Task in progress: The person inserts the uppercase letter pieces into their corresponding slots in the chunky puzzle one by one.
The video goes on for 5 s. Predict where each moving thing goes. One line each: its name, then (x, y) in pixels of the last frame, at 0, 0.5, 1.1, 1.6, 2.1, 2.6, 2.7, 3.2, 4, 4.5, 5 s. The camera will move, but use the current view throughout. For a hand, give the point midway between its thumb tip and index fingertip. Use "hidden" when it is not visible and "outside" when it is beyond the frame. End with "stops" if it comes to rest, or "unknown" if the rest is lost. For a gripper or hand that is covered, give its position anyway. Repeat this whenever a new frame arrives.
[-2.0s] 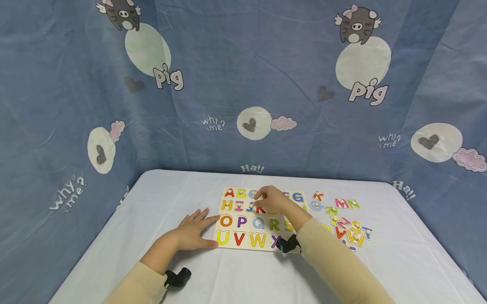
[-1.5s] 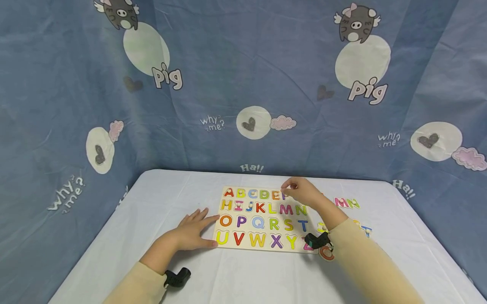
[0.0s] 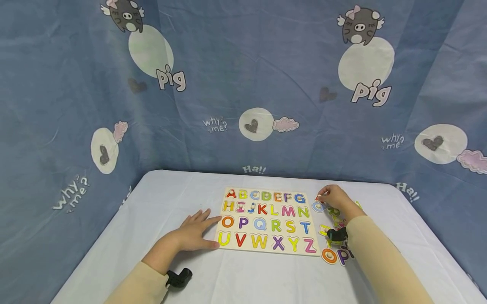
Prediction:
red letter K piece: (320, 198) (320, 197) (305, 197) (278, 201) (263, 208) stops
right hand: (310, 197) (311, 194) (294, 195) (269, 201) (254, 207) (252, 207) (252, 207) (258, 202) (301, 214) (321, 234) (325, 241)

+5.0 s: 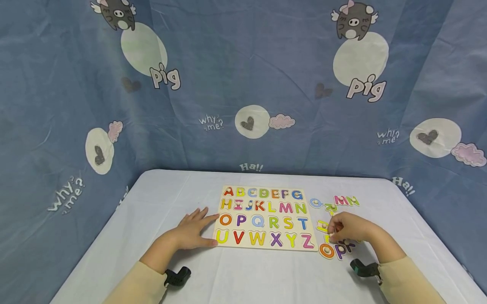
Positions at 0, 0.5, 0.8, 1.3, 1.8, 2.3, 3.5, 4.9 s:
yellow letter L piece: (327, 238) (325, 229) (305, 221) (274, 211) (271, 208) stops
right hand: (322, 237) (318, 229) (299, 218) (269, 210) (262, 206) (261, 206) (312, 195) (332, 200)

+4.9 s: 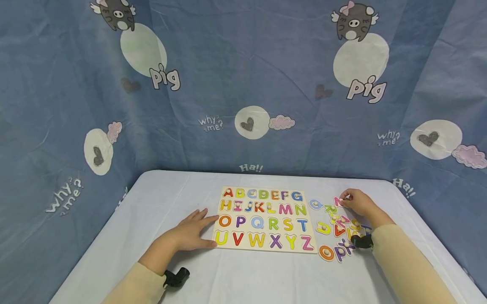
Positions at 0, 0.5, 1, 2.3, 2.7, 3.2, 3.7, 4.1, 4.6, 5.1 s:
pink letter M piece: (339, 202) (338, 201) (322, 201) (284, 209) stops
right hand: (332, 201) (331, 202) (314, 201) (278, 208) (278, 207) (288, 202) (321, 197) (337, 198) (344, 200) (345, 203)

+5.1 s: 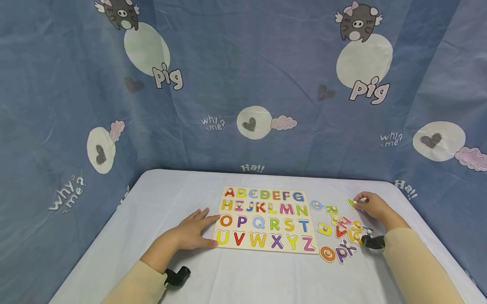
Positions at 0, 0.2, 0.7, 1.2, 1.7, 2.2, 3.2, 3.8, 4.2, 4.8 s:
green letter N piece: (353, 203) (353, 204) (347, 202) (323, 203) (302, 210) stops
right hand: (347, 204) (347, 204) (339, 203) (316, 204) (297, 209) (294, 209) (308, 221) (319, 247) stops

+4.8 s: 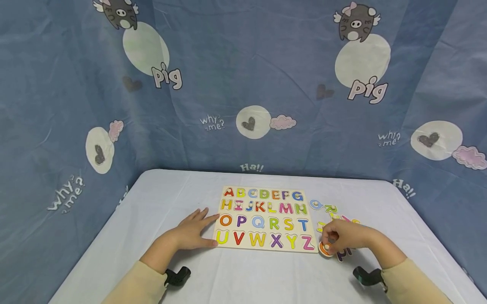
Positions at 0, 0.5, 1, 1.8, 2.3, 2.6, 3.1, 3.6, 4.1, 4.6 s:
orange letter O piece: (326, 248) (311, 228) (284, 217) (237, 217) (226, 219) stops
right hand: (319, 248) (303, 230) (276, 218) (230, 216) (219, 217) (218, 220) (220, 219) (244, 216) (281, 217) (312, 230)

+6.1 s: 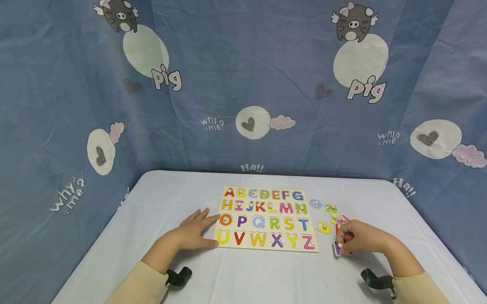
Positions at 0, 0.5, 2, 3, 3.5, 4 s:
purple letter P piece: (338, 248) (314, 230) (241, 220) stops
right hand: (331, 247) (308, 230) (235, 218) (258, 204) (296, 195) (309, 199)

